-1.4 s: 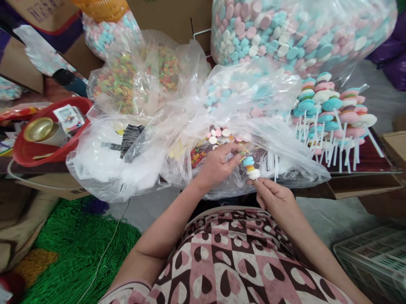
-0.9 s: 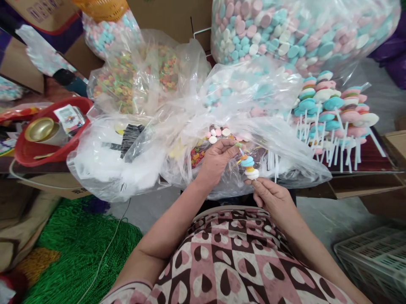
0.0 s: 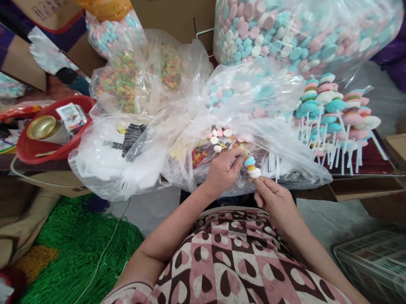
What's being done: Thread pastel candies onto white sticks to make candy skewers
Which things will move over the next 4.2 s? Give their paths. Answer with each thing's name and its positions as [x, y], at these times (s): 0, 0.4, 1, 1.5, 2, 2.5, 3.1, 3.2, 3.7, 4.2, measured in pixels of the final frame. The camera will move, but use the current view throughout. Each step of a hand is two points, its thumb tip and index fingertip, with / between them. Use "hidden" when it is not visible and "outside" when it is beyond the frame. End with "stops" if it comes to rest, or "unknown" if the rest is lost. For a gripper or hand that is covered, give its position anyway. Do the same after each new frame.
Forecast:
white stick with white, orange and blue candies: [252, 168] [257, 173] [257, 172] [256, 172] [254, 173] [252, 174] [250, 175] [250, 175] [261, 164] [260, 152]
green gummy ring: [247, 155] [249, 157] [253, 159] [251, 158] [249, 160] [246, 161] [244, 163] [243, 163] [258, 148] [258, 134]
pink and white round candy: hidden hidden hidden hidden hidden hidden hidden hidden [235, 155] [249, 170]
left hand: [246, 158]/[247, 157] [255, 160]/[253, 162] [217, 148]/[217, 151] [212, 145]/[213, 147] [215, 143]/[218, 140] [210, 131]/[212, 130] [210, 139]/[212, 135] [211, 139]/[213, 137] [238, 157]/[231, 153] [255, 173]/[248, 164]
right hand: [253, 179]/[248, 184] [259, 183]/[259, 191] [260, 182]/[256, 183] [260, 181]/[255, 183] [258, 182]/[254, 186] [256, 183]/[252, 188] [256, 184]/[252, 190] [255, 185]/[251, 189] [258, 176]/[257, 173] [255, 165]/[251, 164]

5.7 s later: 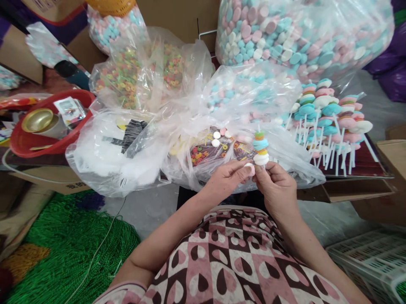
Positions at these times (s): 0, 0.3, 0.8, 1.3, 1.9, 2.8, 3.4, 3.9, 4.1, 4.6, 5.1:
white stick with white, orange and blue candies: [261, 153] [263, 153] [250, 179] [251, 181] [246, 172] [251, 163] [327, 97] hidden hidden hidden hidden
green gummy ring: [259, 136] [263, 135] [243, 166] [243, 168] [239, 162] [243, 150] hidden hidden hidden hidden hidden
pink and white round candy: [250, 170] [244, 168] [237, 157] [240, 160] [234, 155] [239, 143] hidden hidden hidden hidden hidden
white stick: hidden hidden hidden hidden hidden hidden hidden [277, 171] [280, 175] [255, 182] [254, 178]
left hand: [254, 168]/[261, 166] [249, 166]/[252, 165] [240, 155]/[244, 153] [240, 163]/[244, 152] [235, 157]/[238, 148] [236, 147]/[236, 136] [232, 157]/[236, 151] [239, 160]/[244, 155] [242, 162]/[247, 157] [253, 163]/[254, 161] [249, 160]/[251, 166]
right hand: [255, 166]/[254, 168] [264, 166]/[259, 173] [256, 192]/[250, 195] [260, 194]/[254, 201] [250, 188]/[248, 186] [266, 180]/[250, 179] [336, 100]/[327, 106] [272, 177]/[274, 166] [278, 184]/[277, 170] [268, 212]/[261, 191] [267, 200]/[264, 200]

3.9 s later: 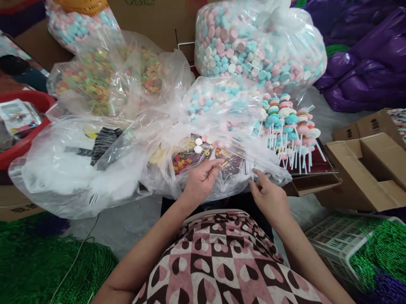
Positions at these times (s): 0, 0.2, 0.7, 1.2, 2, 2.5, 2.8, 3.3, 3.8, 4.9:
white stick: [255, 174] [257, 178] [236, 187] [235, 183] [240, 176] [296, 179] [240, 169] [259, 168] [253, 172] [236, 164]
white and pink round candy: hidden hidden hidden hidden hidden hidden hidden [228, 145] hidden [221, 159]
left hand: [220, 167]/[225, 162] [222, 169]/[227, 163] [233, 170]/[234, 167] [228, 168]/[231, 173] [216, 160]/[219, 161] [237, 182]/[240, 181] [223, 157]/[225, 159] [223, 147]/[222, 148] [223, 148]/[226, 145] [223, 160]/[222, 159]
right hand: [251, 180]/[252, 170] [256, 187]/[254, 173] [249, 215]/[242, 195] [248, 203]/[245, 203] [251, 184]/[245, 174] [301, 173]/[291, 178] [240, 173]/[233, 162] [252, 149]/[251, 140] [246, 160]/[240, 155] [223, 164]/[223, 164]

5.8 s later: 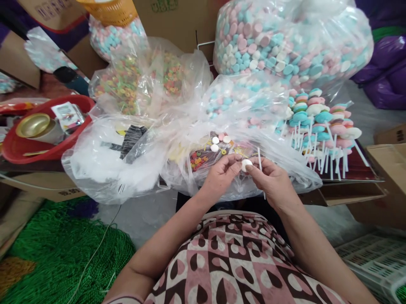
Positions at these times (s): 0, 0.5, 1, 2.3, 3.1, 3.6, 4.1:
white stick: [261, 167] [262, 171] [255, 177] [247, 177] [256, 173] [253, 173] [250, 175]
white and pink round candy: [247, 165] [244, 165] [233, 161] [243, 166] [260, 179] [256, 179] [253, 180]
left hand: [244, 163]/[244, 159] [247, 168]/[249, 165] [236, 160]/[233, 158] [240, 168]/[243, 165] [233, 155]/[231, 157] [240, 154]/[236, 155] [242, 157]/[238, 157]
right hand: [246, 164]/[245, 164] [246, 166]/[247, 169] [251, 183]/[240, 178] [244, 180]/[236, 182] [260, 183]/[252, 189] [256, 185]/[249, 192] [253, 186]/[247, 192]

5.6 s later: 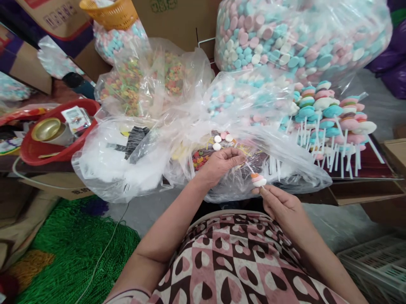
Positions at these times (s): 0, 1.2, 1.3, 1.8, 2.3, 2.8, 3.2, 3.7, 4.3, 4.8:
white stick: [255, 176] [254, 171] [254, 171] [254, 172] [260, 156] [264, 153] [259, 152] [253, 179] [252, 180] [257, 178]
white and pink round candy: [259, 182] [257, 180] [257, 180] [257, 180] [262, 162] [264, 159] [261, 158] [257, 187] [255, 186] [260, 184]
orange gummy ring: [256, 177] [255, 174] [255, 174] [255, 175] [260, 157] [263, 153] [259, 153] [254, 181] [252, 180] [258, 179]
pink and white round candy: hidden [222, 136] [222, 136] [223, 137] [237, 158] [248, 167] [246, 165] [239, 158] [243, 163] [255, 170]
left hand: [249, 156]/[244, 156] [215, 138]/[219, 137] [215, 136]/[218, 135] [223, 136]/[226, 138] [240, 156]/[237, 156] [249, 162]/[246, 161] [253, 164]/[246, 163] [242, 157]/[238, 154] [244, 166]/[245, 163] [248, 167]/[248, 154]
right hand: [259, 187]/[253, 194] [254, 186]/[248, 190] [255, 186]/[248, 190] [254, 186]/[248, 191] [252, 168]/[249, 164] [252, 166]/[254, 175] [257, 166]/[256, 174] [257, 194]/[248, 198] [255, 193]/[248, 199] [256, 189]/[257, 201]

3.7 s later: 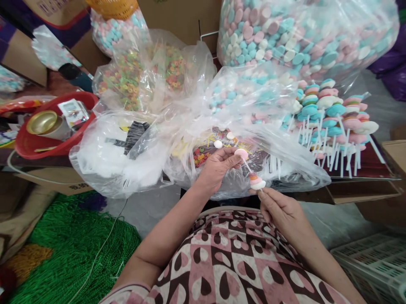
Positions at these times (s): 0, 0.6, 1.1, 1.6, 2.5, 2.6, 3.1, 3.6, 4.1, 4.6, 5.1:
white stick: [254, 177] [253, 178] [258, 176] [268, 174] [266, 177] [263, 176] [251, 173] [252, 176] [255, 174] [261, 172] [258, 174]
white and pink round candy: [258, 184] [256, 184] [261, 182] [270, 181] [268, 184] [265, 183] [254, 180] [255, 182] [257, 179] [262, 179] [260, 179]
orange gummy ring: [255, 178] [253, 178] [259, 177] [268, 174] [266, 178] [263, 176] [251, 173] [252, 176] [255, 174] [261, 172] [258, 174]
pink and white round candy: [241, 155] [245, 160] [256, 167] [266, 166] [263, 170] [260, 170] [247, 166] [248, 170] [253, 168] [259, 165] [256, 166]
yellow gummy ring: hidden hidden hidden hidden hidden hidden [235, 150] [238, 157] [251, 161] [257, 158] [253, 159]
clear open plastic bag of pastel candies: [252, 106] [252, 106] [252, 106] [252, 106] [252, 106] [252, 106] [252, 106] [252, 106] [252, 106] [257, 97] [253, 101]
left hand: [243, 154]/[239, 152] [245, 163]/[246, 160] [250, 164]/[250, 152] [237, 152]/[241, 146] [229, 147]/[229, 148] [228, 147]/[229, 149] [239, 151]/[235, 148] [245, 159]/[241, 155] [248, 160]/[254, 157] [237, 117]/[244, 120] [231, 127]/[232, 128]
right hand: [258, 192]/[248, 196] [256, 191]/[249, 197] [257, 186]/[257, 198] [267, 184]/[268, 194] [267, 188]/[265, 194] [266, 187]/[264, 194] [257, 186]/[253, 190] [258, 190]/[251, 193] [255, 182]/[253, 190] [261, 184]/[262, 197] [259, 184]/[257, 194]

